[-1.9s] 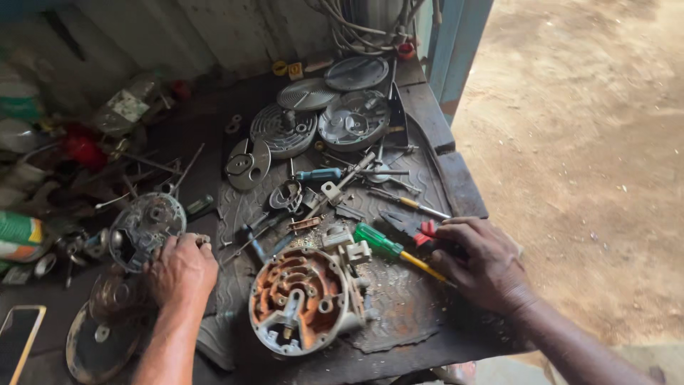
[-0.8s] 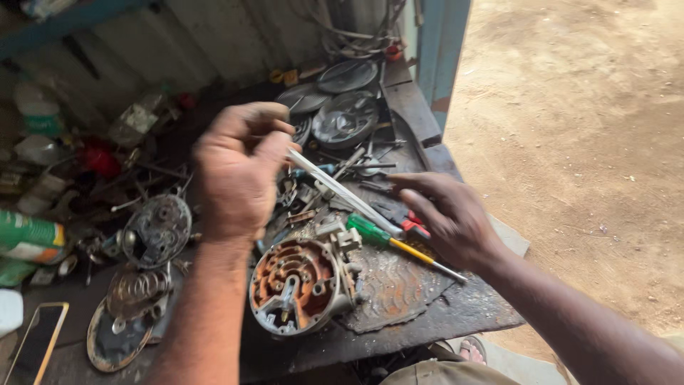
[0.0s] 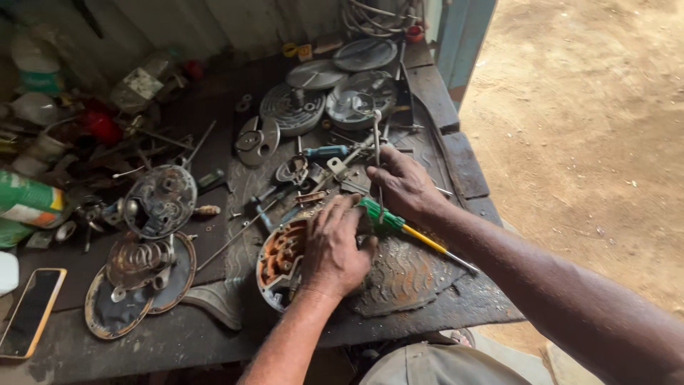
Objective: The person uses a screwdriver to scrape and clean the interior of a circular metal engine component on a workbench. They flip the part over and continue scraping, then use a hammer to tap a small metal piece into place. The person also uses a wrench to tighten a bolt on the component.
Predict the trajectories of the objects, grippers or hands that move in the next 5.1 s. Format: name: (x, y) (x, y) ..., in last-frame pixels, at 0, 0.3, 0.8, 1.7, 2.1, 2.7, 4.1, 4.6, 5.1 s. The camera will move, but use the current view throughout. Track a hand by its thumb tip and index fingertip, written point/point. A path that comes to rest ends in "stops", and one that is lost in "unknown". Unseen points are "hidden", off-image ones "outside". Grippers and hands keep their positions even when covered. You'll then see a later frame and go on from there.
round rusty metal engine housing: (294, 265) (292, 264) (292, 261) (288, 265) (323, 256) (319, 264) (324, 263) (328, 252) (351, 252)
silver ring wrench: (378, 166) (372, 169) (367, 166) (441, 219) (467, 265) (469, 239) (380, 206) (430, 281) (418, 262)
small metal bracket: hidden hidden hidden (357, 221) (356, 220) (322, 228) (380, 255) (397, 230) (385, 200)
left hand: (370, 236)/(358, 205) (375, 236)/(356, 211) (380, 226)/(357, 204) (368, 230)/(354, 213) (368, 221)/(344, 197) (352, 236)/(313, 211) (395, 260)/(381, 241) (403, 246)/(399, 225) (397, 216)/(387, 197)
right hand: (368, 170)/(364, 164) (362, 173)/(360, 170) (355, 175)/(353, 170) (446, 207)/(438, 224) (502, 280)/(492, 269) (485, 262)/(467, 265) (363, 222)/(352, 178) (370, 346)/(354, 343) (390, 327)/(402, 316)

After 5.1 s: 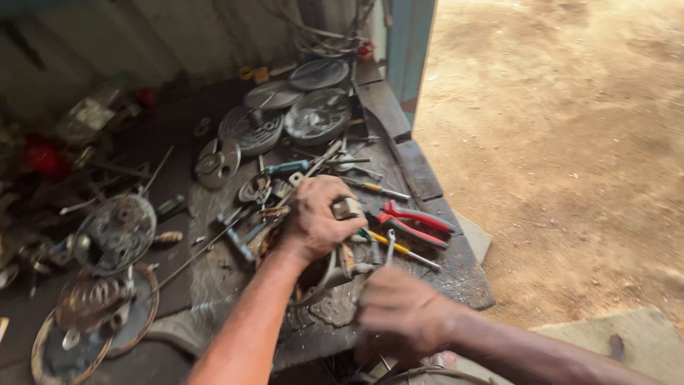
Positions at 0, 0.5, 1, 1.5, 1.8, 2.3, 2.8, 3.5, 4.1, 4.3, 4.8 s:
round rusty metal engine housing: (321, 265) (305, 265) (308, 269) stops
silver ring wrench: (387, 267) (383, 288) stops
small metal bracket: (348, 210) (354, 220) stops
left hand: (361, 223)/(349, 206) (364, 232)/(358, 211) (358, 243)/(358, 206) stops
right hand: (364, 335)/(375, 322) (368, 215)/(378, 217) (371, 216)/(382, 219) (372, 220)/(375, 214) (373, 217)/(377, 213) (373, 216)/(377, 211) (370, 216)/(382, 219) (375, 214)/(382, 219) (371, 216)/(374, 211) (368, 215)/(380, 217) (371, 219)/(374, 213)

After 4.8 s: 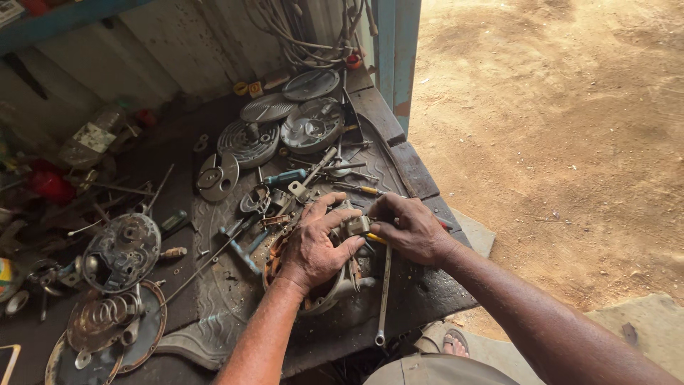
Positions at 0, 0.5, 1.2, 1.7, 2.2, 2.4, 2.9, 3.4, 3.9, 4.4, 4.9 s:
round rusty metal engine housing: (312, 277) (312, 276) (311, 276) (310, 275) (325, 271) (324, 268) (324, 268) (321, 278) (253, 287) (256, 285) (272, 274)
small metal bracket: (357, 226) (358, 225) (357, 226) (357, 225) (372, 222) (369, 224) (369, 228) (351, 230) (383, 122) (313, 201) (313, 201)
left hand: (361, 244)/(359, 213) (362, 243)/(359, 212) (360, 243)/(359, 211) (360, 242)/(357, 215) (377, 237)/(370, 208) (376, 280)/(344, 197) (371, 307)/(349, 204) (360, 268)/(340, 206) (223, 240)/(236, 214) (237, 235)/(253, 216) (278, 205)/(276, 203)
right hand: (370, 225)/(374, 218) (371, 220)/(377, 215) (372, 225)/(376, 218) (380, 213)/(380, 210) (399, 201)/(400, 196) (401, 207)/(394, 194) (369, 249)/(377, 225) (352, 248)/(368, 237) (366, 137)/(382, 136) (351, 207)/(347, 186) (404, 284)/(400, 272)

